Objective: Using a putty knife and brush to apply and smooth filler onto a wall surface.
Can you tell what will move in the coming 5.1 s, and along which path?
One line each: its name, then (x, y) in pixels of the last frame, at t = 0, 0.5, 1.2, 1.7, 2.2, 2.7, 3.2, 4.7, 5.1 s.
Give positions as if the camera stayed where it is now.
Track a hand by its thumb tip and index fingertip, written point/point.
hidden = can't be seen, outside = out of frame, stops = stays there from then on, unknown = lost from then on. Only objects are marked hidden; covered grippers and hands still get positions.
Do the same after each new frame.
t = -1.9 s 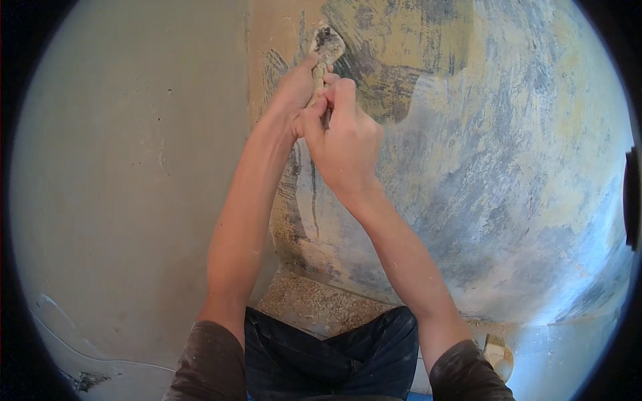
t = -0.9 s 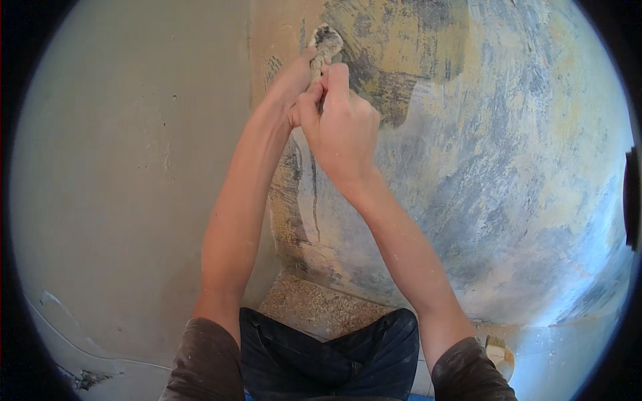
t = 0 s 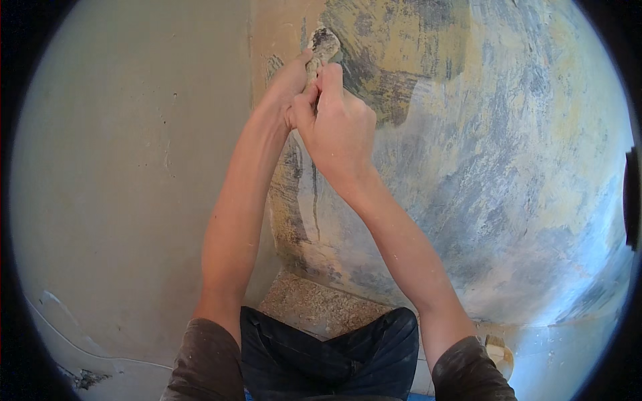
filler-caked putty knife: (320, 59) (314, 51) (316, 62) (317, 65) (310, 56) (311, 69) (308, 60) (303, 47) (302, 49)
left hand: (306, 50)/(326, 64) (303, 47)/(322, 59) (305, 54)/(322, 67) (307, 58)/(324, 69) (304, 51)/(320, 63) (303, 60)/(317, 71) (299, 55)/(312, 69) (298, 42)/(312, 57) (294, 44)/(307, 57)
right hand: (307, 93)/(320, 87) (300, 86)/(313, 83) (305, 94)/(316, 87) (308, 101)/(317, 86) (303, 88)/(314, 82) (299, 100)/(311, 95) (289, 101)/(300, 95) (289, 83)/(301, 77) (282, 86)/(295, 81)

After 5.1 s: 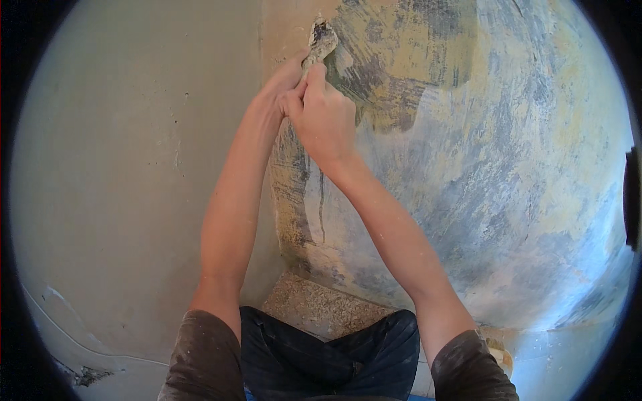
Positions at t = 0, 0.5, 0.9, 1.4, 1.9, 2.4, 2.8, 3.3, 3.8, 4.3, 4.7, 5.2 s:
filler-caked putty knife: (317, 54) (308, 56) (313, 57) (323, 54) (319, 50) (328, 54) (329, 50) (327, 48) (333, 49) (340, 41) stops
left hand: (308, 49)/(321, 62) (304, 50)/(322, 60) (307, 52)/(320, 68) (313, 48)/(325, 63) (314, 43)/(328, 61) (325, 54)/(332, 63) (321, 50)/(329, 63) (323, 43)/(337, 57) (324, 37)/(343, 53) (330, 29)/(348, 46) stops
right hand: (298, 90)/(311, 86) (290, 86)/(307, 82) (298, 90)/(311, 85) (306, 82)/(319, 80) (307, 80)/(322, 79) (310, 86)/(322, 83) (305, 82)/(321, 81) (312, 81)/(328, 69) (320, 77)/(337, 70) (326, 68)/(345, 61) (329, 66)/(348, 57) (329, 63)/(347, 56)

